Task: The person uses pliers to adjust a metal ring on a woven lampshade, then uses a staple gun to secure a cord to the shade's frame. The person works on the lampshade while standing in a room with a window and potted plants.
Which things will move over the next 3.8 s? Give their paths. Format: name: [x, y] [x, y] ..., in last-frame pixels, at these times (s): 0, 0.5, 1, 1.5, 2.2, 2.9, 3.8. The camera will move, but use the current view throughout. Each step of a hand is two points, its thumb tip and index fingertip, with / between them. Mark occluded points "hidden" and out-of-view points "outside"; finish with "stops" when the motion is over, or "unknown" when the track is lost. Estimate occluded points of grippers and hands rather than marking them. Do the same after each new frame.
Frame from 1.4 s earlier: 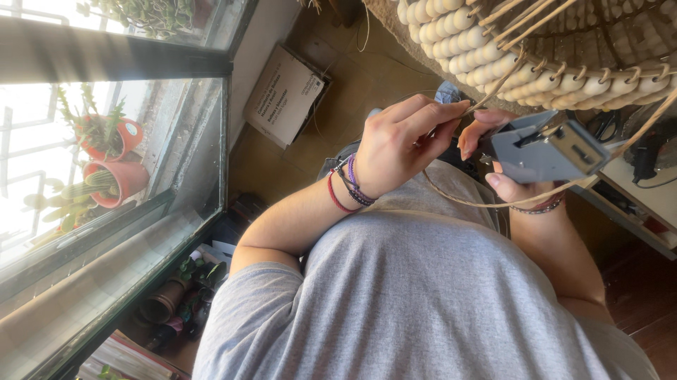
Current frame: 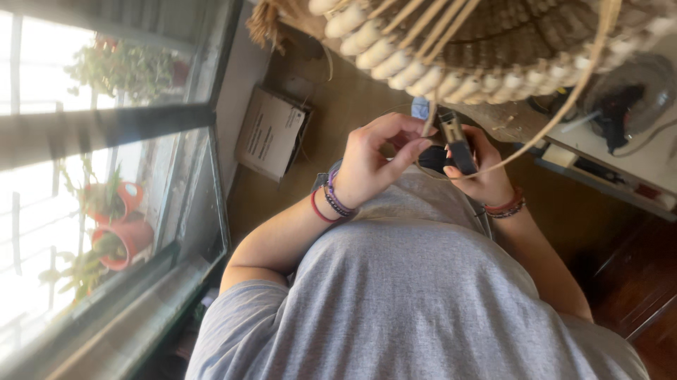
gray and black staple gun: [458, 144] [543, 101] [551, 67] [548, 100] stops
tan weaving cord: [481, 172] [565, 152] [538, 157] [522, 152] [480, 154] [511, 130] [532, 139]
left hand: [428, 142]/[427, 136] [484, 121]/[502, 119] [450, 128]/[467, 114] [446, 134]/[460, 121] [432, 133]/[438, 123] [425, 129]/[436, 117] [436, 140]/[439, 131]
right hand: [447, 166]/[455, 132] [520, 122]/[561, 106] [537, 84]/[576, 54] [483, 133]/[487, 121] [447, 124]/[445, 123] stops

